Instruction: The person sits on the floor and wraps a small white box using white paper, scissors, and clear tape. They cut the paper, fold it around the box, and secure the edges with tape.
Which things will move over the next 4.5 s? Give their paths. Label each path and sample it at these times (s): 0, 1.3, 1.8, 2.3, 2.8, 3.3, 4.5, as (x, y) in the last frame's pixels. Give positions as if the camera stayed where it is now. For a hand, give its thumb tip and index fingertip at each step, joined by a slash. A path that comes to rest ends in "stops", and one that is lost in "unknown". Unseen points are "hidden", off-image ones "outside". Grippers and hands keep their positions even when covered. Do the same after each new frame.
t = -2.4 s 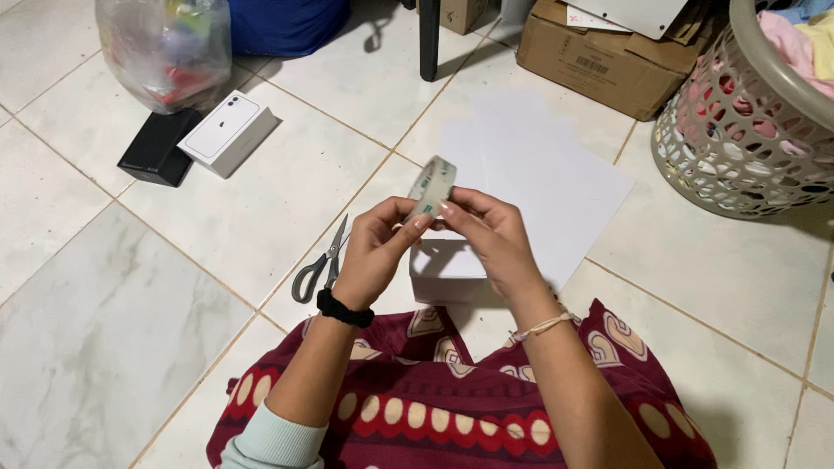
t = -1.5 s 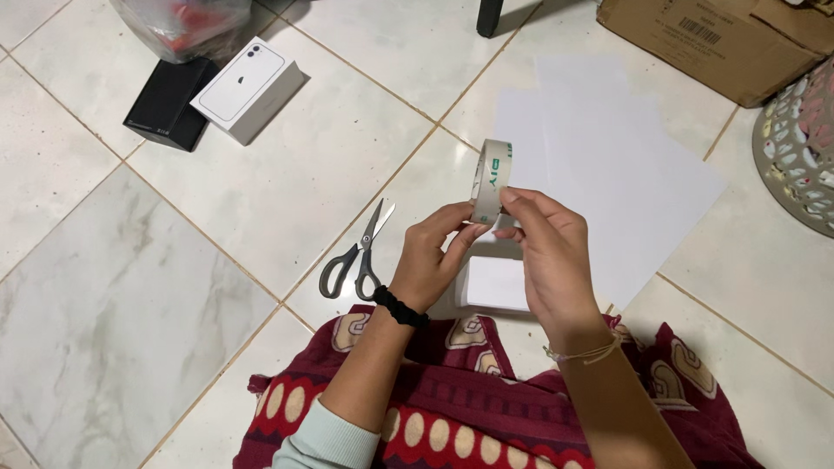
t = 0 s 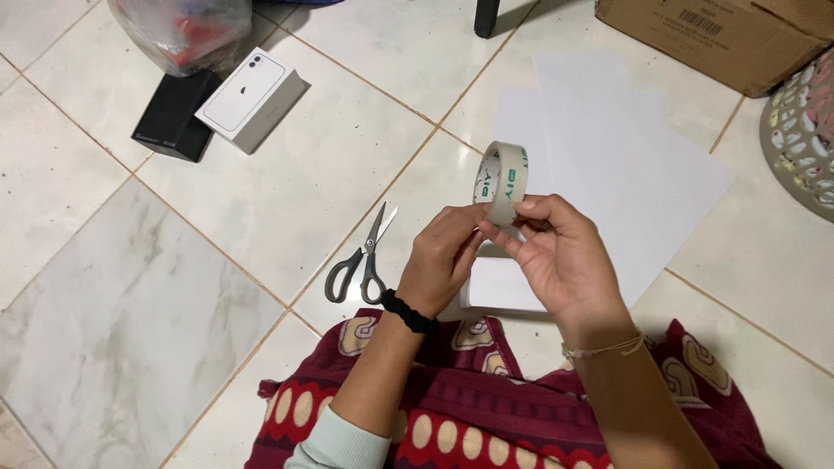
roll of clear tape: (502, 184) (662, 400) (656, 390) (660, 391) (658, 388) (660, 381) (673, 310)
left hand: (486, 228)/(492, 209) (625, 409)/(647, 394) (621, 393)/(631, 395) (630, 397)/(624, 396) (626, 398)/(635, 396) (635, 392)/(628, 392) (631, 296)/(624, 289)
right hand: (526, 203)/(513, 202) (679, 307)/(660, 360) (652, 314)/(703, 378) (659, 312)/(710, 377) (663, 307)/(708, 373) (664, 307)/(719, 374) (726, 285)/(697, 329)

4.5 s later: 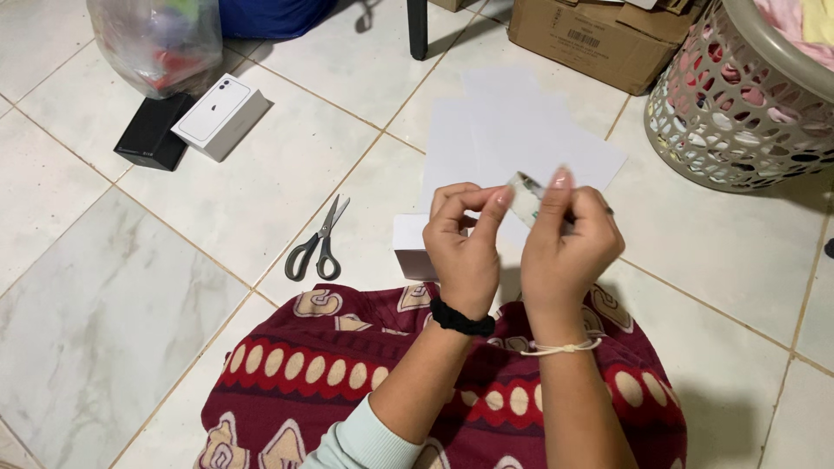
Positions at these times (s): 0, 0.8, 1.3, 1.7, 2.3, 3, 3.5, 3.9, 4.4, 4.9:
roll of clear tape: (532, 202) (507, 227) (508, 224) (516, 221) (533, 222) (523, 264) (481, 274) (485, 269) (492, 262) (500, 258)
left hand: (504, 196)/(503, 196) (428, 201)/(450, 201) (450, 193)/(457, 197) (477, 205)/(478, 206) (471, 200)/(466, 204) (497, 191)/(497, 195) (483, 232)/(491, 218) (490, 237)/(493, 226) (467, 219)/(488, 161) (325, 253)/(303, 242)
right hand: (555, 172)/(550, 214) (486, 240)/(496, 237) (489, 242)/(496, 236) (497, 239)/(505, 235) (501, 228)/(542, 241) (515, 240)/(529, 253) (525, 239)/(533, 217) (510, 233)/(514, 222) (521, 229)/(522, 235) (515, 227)/(524, 234)

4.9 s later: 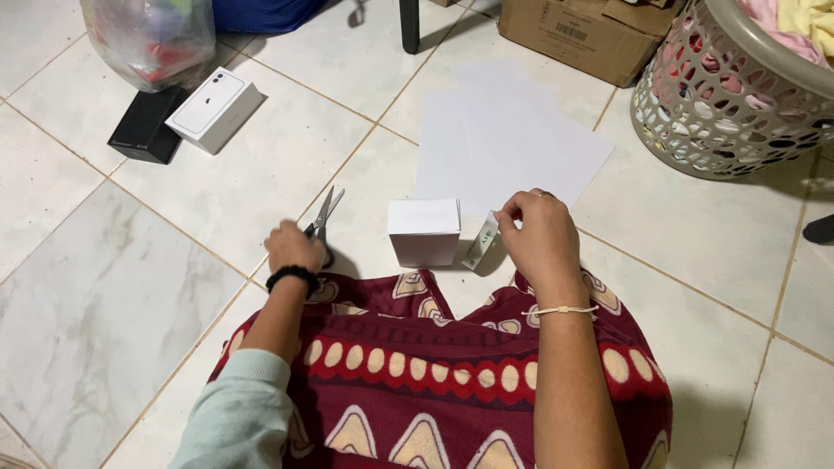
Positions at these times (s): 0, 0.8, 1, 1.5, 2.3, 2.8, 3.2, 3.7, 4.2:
roll of clear tape: (483, 244) (485, 248) (486, 250) (496, 253) (513, 255) (504, 256) (494, 265) stops
gray-handled scissors: (321, 224) (333, 224) (337, 233) (347, 191) (441, 274) (440, 243) (451, 242) (456, 243) (460, 244)
left hand: (316, 243)/(294, 233) (337, 250)/(311, 247) (328, 261)/(312, 251) (362, 229)/(349, 207) (412, 286)/(419, 266) (414, 258)/(412, 234) (419, 259)/(419, 226) (427, 257)/(425, 231) (427, 248)/(424, 239)
right hand: (498, 213)/(507, 220) (503, 227)/(507, 220) (505, 223)/(508, 221) (530, 220)/(532, 217) (537, 219)/(541, 214) (529, 221)/(533, 216) (515, 231)/(515, 227) (510, 231)/(512, 228) (508, 233)/(510, 227)

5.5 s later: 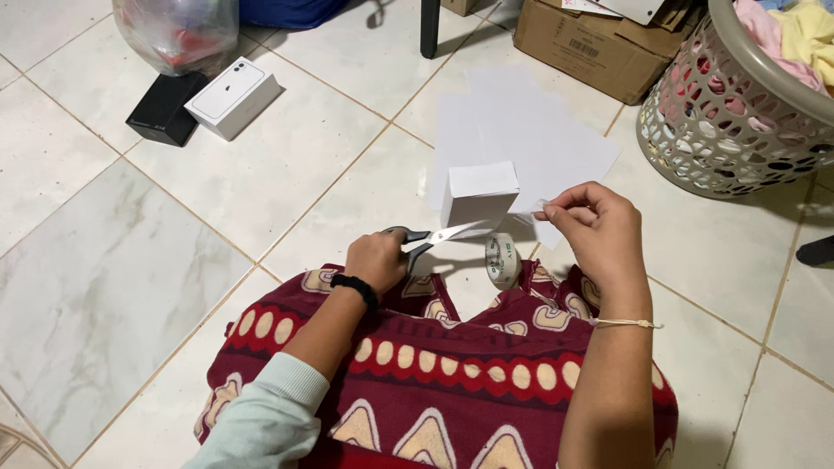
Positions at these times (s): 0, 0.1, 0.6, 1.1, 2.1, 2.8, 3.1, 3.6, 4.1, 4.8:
gray-handled scissors: (430, 238) (423, 235) (462, 254) (508, 236) (506, 230) (454, 229) (458, 246) (454, 257) (436, 271) (391, 245)
cut strip of clear tape: (532, 212) (529, 211) (545, 185) (550, 182) (563, 182) (609, 160) (607, 159) (538, 181) hidden hidden
left hand: (403, 255)/(402, 245) (398, 255)/(395, 245) (461, 291)/(461, 283) (514, 272)/(515, 278) (512, 264)/(511, 273) (450, 267)/(455, 277) (442, 285)/(444, 295) (436, 289)/(435, 297) (402, 281)/(400, 282) (380, 242)/(382, 246)
right hand: (550, 211)/(555, 208) (552, 207)/(555, 204) (579, 193)/(581, 191) (579, 194)/(577, 191) (593, 194)/(594, 191) (617, 181)/(641, 173) (576, 188)/(623, 159) (523, 221)/(525, 212) (560, 182)/(560, 176) (565, 187)/(563, 151)

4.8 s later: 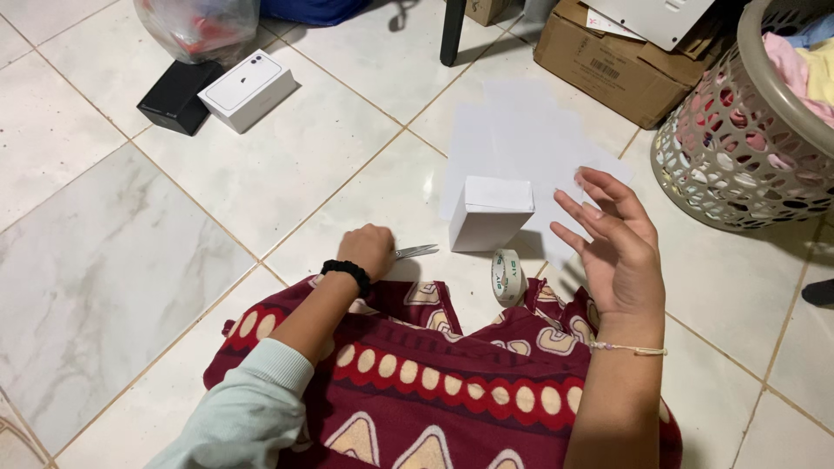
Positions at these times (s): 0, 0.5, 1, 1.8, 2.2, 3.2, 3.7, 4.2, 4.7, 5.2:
gray-handled scissors: (399, 254) (441, 204) stops
cut strip of clear tape: hidden (543, 179) (490, 171) (464, 193) (467, 199) (466, 196) (469, 198) stops
left hand: (387, 249)/(388, 253) (532, 182)/(529, 176) (486, 170)/(485, 176) (459, 190)/(447, 197) stops
right hand: (589, 211)/(587, 174) (548, 222)/(547, 180) (564, 215)/(602, 157) (494, 198)/(530, 164) (493, 199)/(530, 167) (504, 196)/(538, 166) stops

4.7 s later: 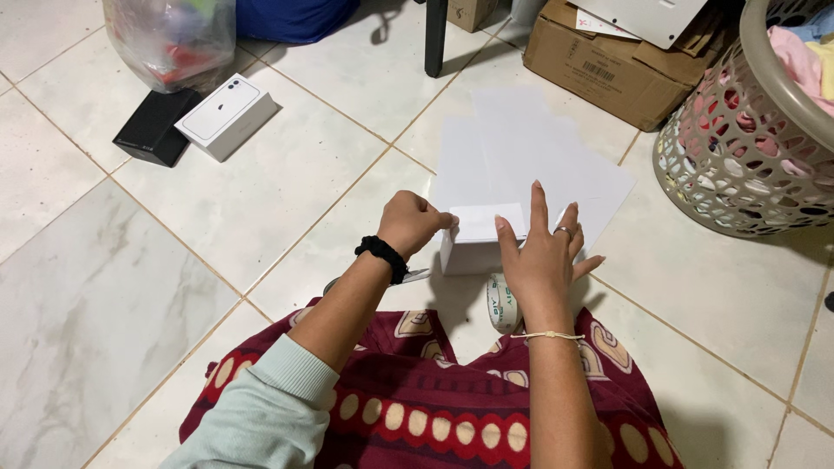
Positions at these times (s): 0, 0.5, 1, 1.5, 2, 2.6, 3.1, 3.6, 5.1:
gray-handled scissors: (410, 276) (410, 276) (410, 276) (410, 276) (410, 276) (410, 276) (410, 276) (385, 292) (479, 396)
left hand: (454, 222)/(438, 228) (454, 219)/(440, 226) (454, 221)/(438, 228) (455, 223)/(434, 229) (459, 233)/(443, 239) (441, 224)/(429, 239) (465, 264)/(446, 236) (394, 292)/(386, 274) (500, 323)/(476, 324)
right hand: (497, 221)/(535, 188) (497, 222)/(536, 188) (497, 222)/(537, 188) (496, 222)/(538, 188) (495, 223)/(543, 190) (492, 223)/(545, 190) (495, 223)/(548, 190) (508, 219)/(563, 181) (594, 241)/(589, 232)

